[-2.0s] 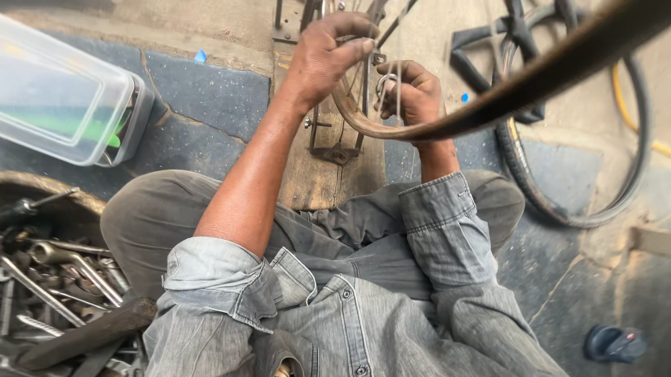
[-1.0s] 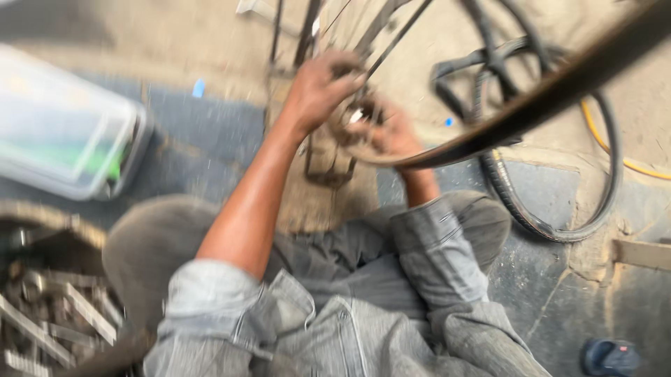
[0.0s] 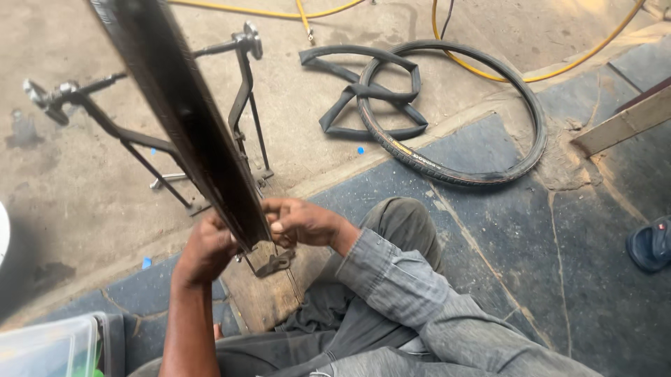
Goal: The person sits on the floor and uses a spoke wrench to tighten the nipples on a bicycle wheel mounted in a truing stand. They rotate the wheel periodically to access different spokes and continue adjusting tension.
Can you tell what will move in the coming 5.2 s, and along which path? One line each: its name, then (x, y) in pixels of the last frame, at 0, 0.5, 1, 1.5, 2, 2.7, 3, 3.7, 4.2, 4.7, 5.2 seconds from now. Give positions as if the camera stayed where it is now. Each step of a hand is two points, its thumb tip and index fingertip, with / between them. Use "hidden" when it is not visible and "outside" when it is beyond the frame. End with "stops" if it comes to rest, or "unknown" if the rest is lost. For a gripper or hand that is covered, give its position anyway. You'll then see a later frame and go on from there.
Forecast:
spoked bicycle wheel: (189, 115) (178, 159) (203, 182) (198, 181) (197, 171) (179, 110) (190, 98) (207, 70) (194, 87) (203, 97) (274, 107)
round metal spoke wrench: hidden hidden (237, 230) (243, 230) (243, 228) hidden hidden (247, 218) (252, 217) (268, 206) (272, 186)
left hand: (245, 227)/(254, 210) (231, 229)/(243, 209) (235, 246)/(237, 231) (235, 242)/(239, 229) (250, 233)/(252, 223) (257, 225)/(263, 219) (261, 219)/(258, 217) (241, 212)/(241, 203) (241, 196)/(227, 186) (249, 192)/(243, 179) (239, 174)/(199, 158)
right hand: (273, 223)/(250, 211) (259, 221)/(245, 219) (256, 222)/(248, 224) (256, 224)/(254, 223) (256, 220)/(251, 220) (276, 211)/(272, 210) (283, 206)/(277, 209) (249, 213)/(245, 207) (254, 210)/(249, 205) (266, 204)/(263, 193) (269, 181)/(267, 176)

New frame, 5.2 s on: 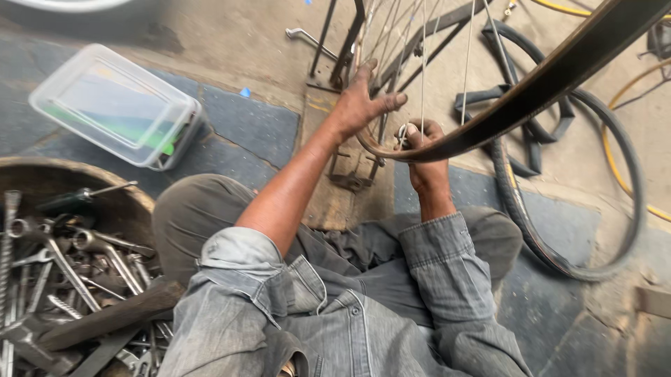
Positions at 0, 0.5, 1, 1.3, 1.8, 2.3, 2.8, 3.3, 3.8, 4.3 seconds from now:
spoked bicycle wheel: (482, 73) (455, 106) (444, 118) (446, 116) (456, 111) (470, 96) (486, 84) (493, 76) (494, 78) (481, 82)
round metal spoke wrench: (406, 134) (388, 130) (371, 126) (360, 123) (364, 128) (367, 132) (371, 136) (384, 137) (388, 133) (394, 124)
left hand: (405, 102)/(369, 61) (399, 110)/(372, 65) (393, 113)/(374, 78) (388, 85)/(377, 68) (390, 94)/(374, 75) (398, 97)/(378, 77) (403, 102)/(378, 81) (390, 119)/(373, 118) (397, 123)/(378, 120) (399, 90)/(383, 107)
right hand: (410, 128)/(409, 123) (370, 121)/(369, 123) (358, 120)/(361, 120) (353, 126)/(357, 115) (355, 130)/(353, 126) (372, 125)/(367, 123) (376, 128)/(373, 129) (379, 131)/(376, 128) (395, 126)/(391, 123) (402, 121)/(398, 114)

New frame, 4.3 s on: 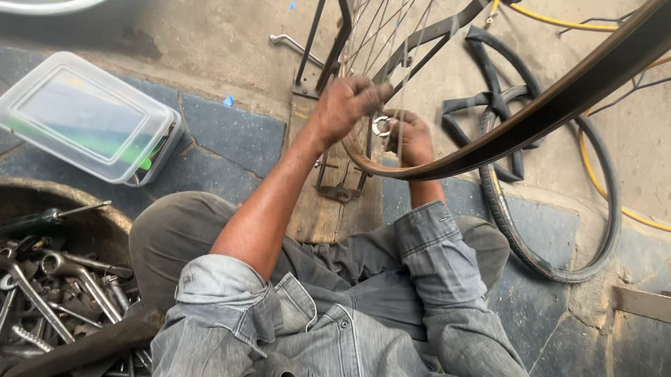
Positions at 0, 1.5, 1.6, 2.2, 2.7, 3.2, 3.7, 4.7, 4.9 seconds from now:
spoked bicycle wheel: (472, 84) (451, 107) (453, 109) (411, 94) (429, 33) (448, 15) outside outside outside
round metal spoke wrench: (383, 126) (393, 135) (393, 137) (407, 139) (425, 141) (457, 127) (454, 137) (439, 139) (443, 142)
left hand: (388, 92)/(371, 109) (357, 77)/(348, 78) (359, 88)/(346, 82) (368, 98)/(356, 87) (374, 98)/(362, 93) (377, 98)/(361, 97) (374, 90)/(359, 85) (371, 92)/(355, 83) (374, 88)/(358, 79)
right hand: (392, 123)/(387, 116) (399, 107)/(395, 124) (395, 109)/(391, 119) (360, 149)/(366, 131) (394, 133)/(406, 116) (434, 106)/(437, 95) (433, 119)/(435, 113) (429, 121)/(420, 115) (433, 132)/(425, 115)

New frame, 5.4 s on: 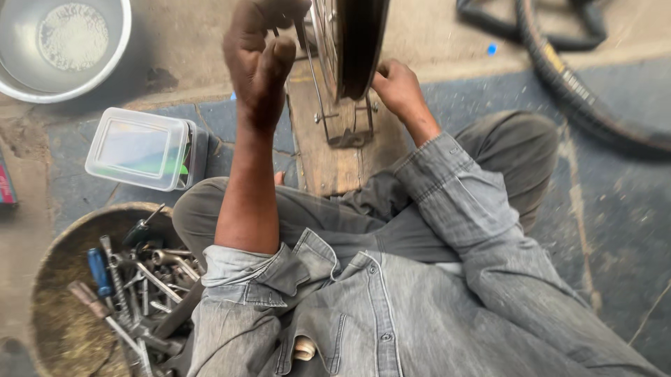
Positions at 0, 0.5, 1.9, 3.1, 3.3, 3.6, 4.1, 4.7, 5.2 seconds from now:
spoked bicycle wheel: (349, 42) (330, 23) (273, 62) (327, 34) (319, 29) (271, 42) (270, 43) (311, 33) (270, 42)
left hand: (288, 48)/(294, 6) (325, 124)/(318, 34) (294, 99)/(297, 85) (230, 110)/(244, 23) (324, 112)/(339, 79) (324, 86)/(323, 75) (339, 132)/(331, 108) (343, 111)/(334, 85) (354, 139)/(347, 105)
right hand: (369, 69)/(376, 72) (340, 84)/(357, 88) (345, 87)/(363, 101) (347, 84)/(365, 100) (347, 83)/(365, 99) stops

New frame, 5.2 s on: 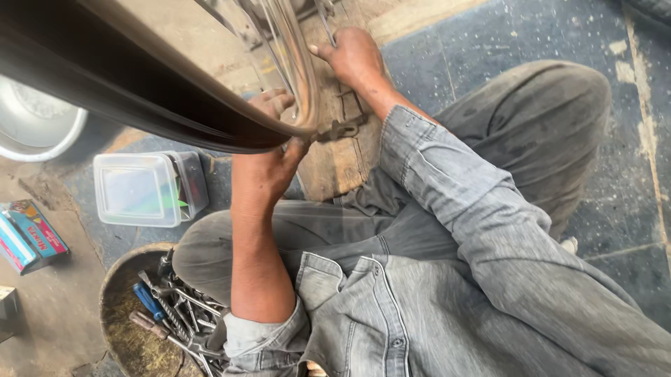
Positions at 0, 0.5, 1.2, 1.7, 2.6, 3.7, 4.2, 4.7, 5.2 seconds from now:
spoked bicycle wheel: (168, 68) (177, 69) (177, 70) (183, 69) (197, 55) (172, 51) (245, 42) outside outside
round metal spoke wrench: hidden hidden hidden hidden hidden hidden hidden (303, 26) (246, 73)
left hand: (312, 139)/(290, 104) (309, 128)/(296, 117) (310, 128)/(298, 120) (313, 140)/(289, 122) (209, 134)/(171, 118) (311, 122)/(299, 111) (211, 52)/(210, 37) (216, 50)/(212, 34) (212, 50)/(193, 39)
right hand: (314, 48)/(339, 62) (314, 50)/(339, 62) (315, 51)/(341, 64) (317, 51)/(342, 64) (316, 51)/(344, 61) (316, 44)/(344, 59) outside/(352, 18) (301, 26)/(297, 10) (240, 65)/(236, 62)

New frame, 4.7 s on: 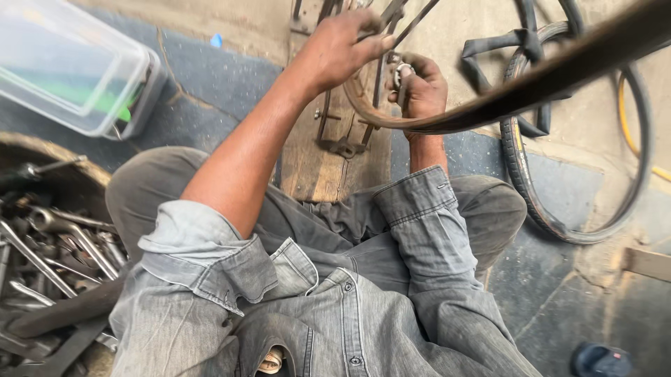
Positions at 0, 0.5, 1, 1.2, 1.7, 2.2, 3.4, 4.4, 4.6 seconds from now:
spoked bicycle wheel: (488, 68) (476, 58) (475, 62) (475, 62) (468, 58) (466, 54) (472, 57) stops
round metal spoke wrench: (403, 74) (377, 73) (373, 80) (370, 83) (366, 80) (370, 84) (368, 82) stops
left hand: (388, 46)/(377, 31) (390, 45)/(381, 26) (397, 46)/(387, 29) (397, 44)/(389, 28) (399, 42)/(389, 26) (401, 46)/(391, 34) (395, 50)/(386, 28) stops
right hand: (404, 74)/(404, 63) (378, 66)/(376, 61) (378, 67)/(372, 62) (378, 67)/(373, 71) (377, 71)/(367, 66) (372, 80)/(365, 70) (378, 67)/(375, 67) (379, 62)/(372, 64) (372, 63)/(369, 65)

